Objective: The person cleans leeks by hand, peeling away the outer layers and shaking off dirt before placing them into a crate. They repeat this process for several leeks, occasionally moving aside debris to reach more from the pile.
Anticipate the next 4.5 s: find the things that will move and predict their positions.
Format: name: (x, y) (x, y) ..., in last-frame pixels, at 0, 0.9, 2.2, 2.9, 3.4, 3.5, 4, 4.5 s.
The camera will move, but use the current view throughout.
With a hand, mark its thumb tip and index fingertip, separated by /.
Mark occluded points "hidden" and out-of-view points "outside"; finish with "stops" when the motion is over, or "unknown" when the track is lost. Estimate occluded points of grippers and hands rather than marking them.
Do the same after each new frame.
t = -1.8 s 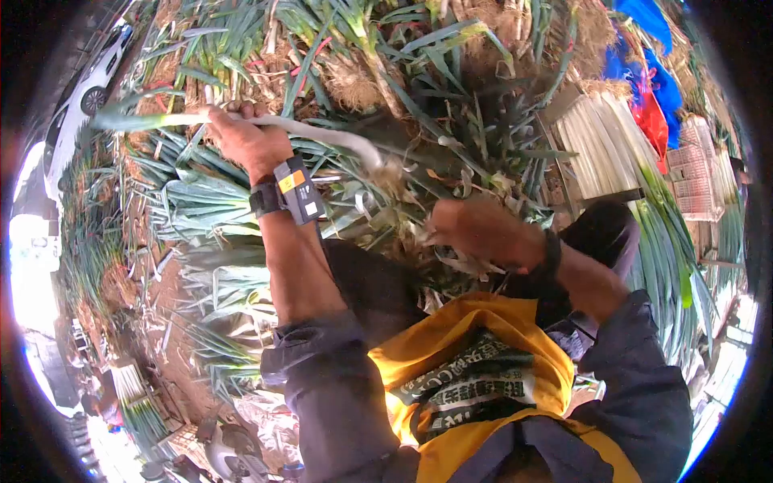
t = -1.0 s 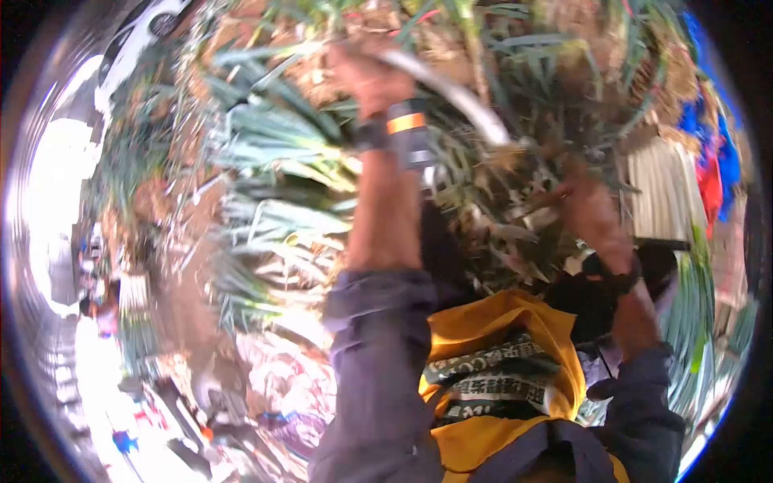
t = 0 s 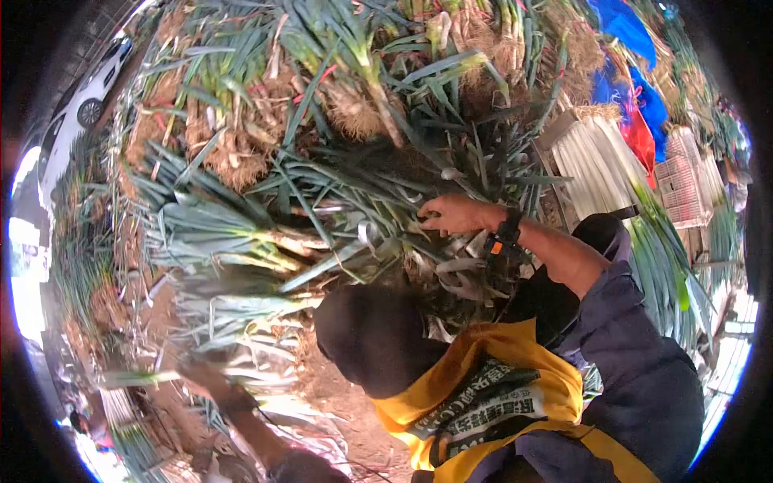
thin peeled leek: (193, 377) (242, 363) hidden hidden hidden hidden hidden hidden
leek with green leaves and roots: (370, 75) (385, 93) (358, 98) (309, 104) (328, 135) (335, 123) (354, 112) (375, 123)
left hand: (189, 362)/(181, 362) (274, 286)/(276, 283) (365, 85)/(363, 73) (309, 83)/(306, 74) (286, 80)/(313, 64) (299, 72)/(331, 56) (321, 64)/(341, 58) (379, 104)/(358, 70)
right hand: (424, 224)/(425, 218) (404, 175)/(421, 174) (391, 139)/(401, 117) (462, 150)/(468, 136) (395, 136)/(398, 126) (377, 128)/(375, 118) (362, 117)/(365, 106) (388, 131)/(389, 117)

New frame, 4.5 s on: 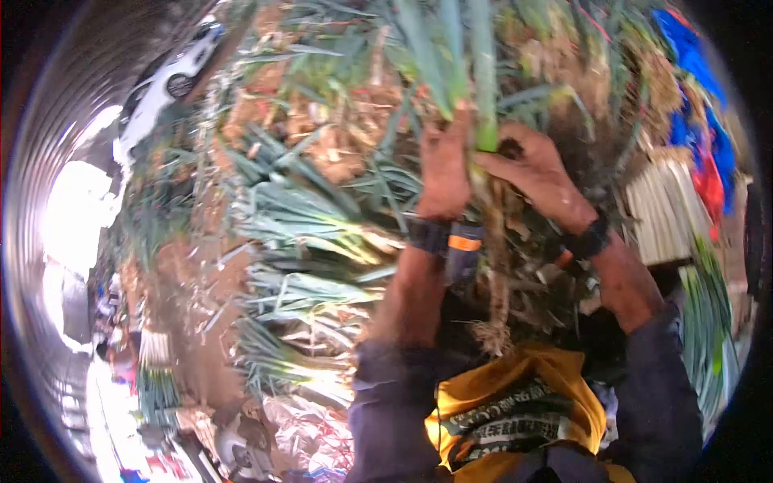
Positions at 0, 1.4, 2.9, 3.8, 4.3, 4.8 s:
leek with green leaves and roots: (472, 151) (431, 138) (387, 149) (463, 130) (483, 142) (436, 133)
left hand: (477, 136)/(462, 103) (413, 101)/(425, 87) (362, 124)/(377, 120) (450, 116)/(461, 105) (479, 128)/(472, 108) (434, 117)/(426, 104)
right hand: (482, 161)/(485, 149) (504, 230)/(495, 216) (518, 277)/(523, 267) (483, 155)/(479, 138) (502, 179)/(503, 169) (613, 124)/(608, 114)

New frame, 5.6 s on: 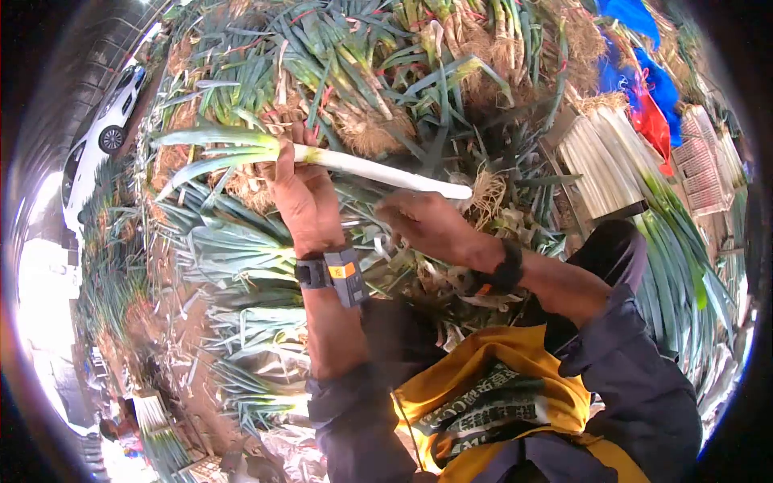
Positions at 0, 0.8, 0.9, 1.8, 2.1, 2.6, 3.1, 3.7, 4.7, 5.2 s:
leek with green leaves and roots: (307, 155) (478, 101) (611, 48) (667, 193) (661, 185) (653, 188) hidden hidden hidden hidden
unpeeled leek: hidden hidden hidden hidden hidden hidden hidden (341, 82) (332, 47) (292, 263)
left hand: (289, 144)/(276, 133) (420, 125)/(424, 112) (438, 123)/(455, 118) (497, 132)/(500, 136) (495, 137)/(498, 140) (509, 144)/(511, 151) (495, 159)/(502, 163) (398, 118)/(409, 121) (370, 139)/(355, 128) (402, 159)/(401, 147)
right hand: (388, 225)/(384, 216) (483, 93)/(472, 95) (605, 39)/(597, 42) (659, 202)/(668, 200) (655, 201)/(656, 193) (651, 197)/(652, 197) (514, 121)/(511, 109) (356, 131)/(355, 113) (443, 132)/(441, 111) (357, 308)/(353, 294)

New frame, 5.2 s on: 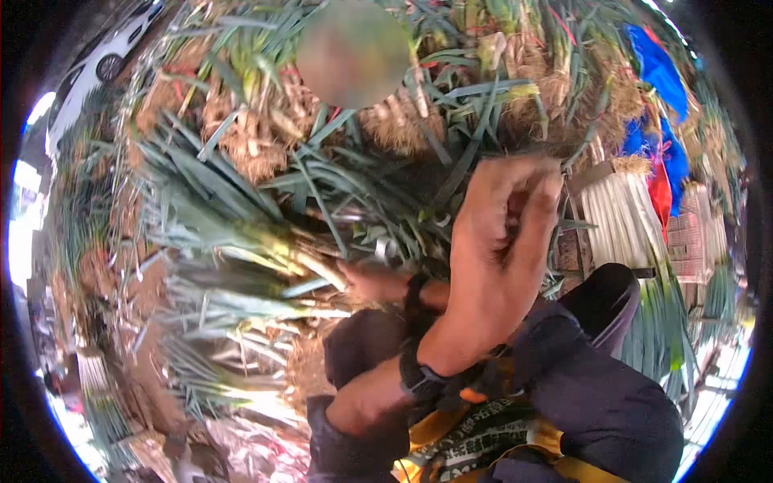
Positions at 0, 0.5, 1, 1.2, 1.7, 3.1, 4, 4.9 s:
large leafy leek: hidden hidden (379, 91) (398, 109) (429, 110) (461, 189) (391, 156) (446, 192)
left hand: (558, 196)/(554, 179) (499, 133)/(510, 141) (478, 120)/(485, 121) (453, 111)/(459, 111) (357, 123)/(360, 119) (455, 118)/(438, 94) (366, 105)/(371, 95) (403, 111)/(410, 92)
right hand: (349, 318)/(345, 300) (373, 141)/(376, 137) (400, 128)/(403, 130) (444, 201)/(431, 187) (501, 215)/(481, 178) (485, 205)/(476, 176) (520, 245)/(518, 225) (466, 211)/(461, 190)

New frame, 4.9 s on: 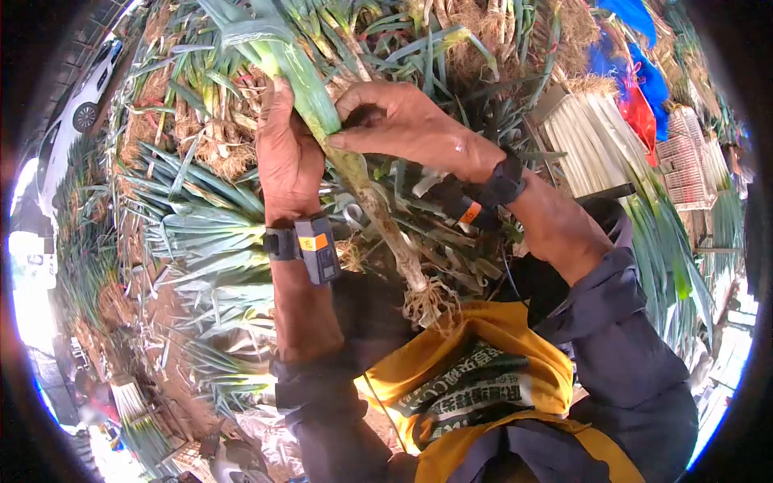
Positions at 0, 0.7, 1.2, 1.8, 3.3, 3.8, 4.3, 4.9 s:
large leafy leek: (329, 135) (270, 132) (304, 114) (312, 117) (245, 151) (249, 155) (238, 159) (234, 160)
left hand: (278, 86)/(290, 69) (225, 101)/(221, 90) (274, 82)/(278, 64) (271, 81)/(276, 62) (185, 136)/(202, 121) (204, 141)/(216, 132) (192, 151)/(200, 150) (207, 153)/(207, 153)
right hand: (337, 144)/(339, 130) (444, 214)/(448, 194) (334, 123)/(326, 102) (351, 149)/(354, 138) (399, 212)/(389, 202) (474, 250)/(468, 238) (439, 209)/(429, 152) (488, 231)/(475, 221)

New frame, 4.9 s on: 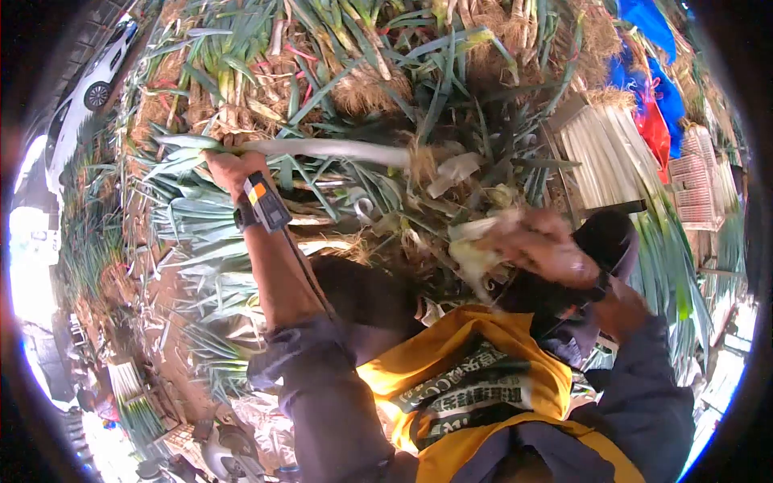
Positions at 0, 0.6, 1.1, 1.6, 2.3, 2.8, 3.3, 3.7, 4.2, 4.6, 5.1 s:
large leafy leek: (248, 147) (252, 131) (254, 130) (261, 113) (522, 62) (727, 180) (656, 200) (669, 203) (655, 208) (669, 205) hidden
left hand: (220, 139)/(220, 139) (212, 114)/(207, 115) (214, 119)/(223, 117) (219, 113)/(227, 105) (458, 74)/(454, 63) (520, 98)/(521, 102) (562, 117)/(557, 117) (651, 155)/(652, 145) (640, 164)/(642, 153) (641, 169)/(646, 148) (479, 72)/(486, 76)
right hand: (502, 238)/(489, 227) (442, 166)/(443, 132) (414, 155)/(397, 171) (535, 176)/(505, 192) (497, 88)/(498, 53) (721, 187)/(722, 181) (642, 203)/(646, 195) (667, 243)/(676, 237) (654, 247)/(665, 242) (687, 264)/(690, 240) (503, 66)/(506, 72)

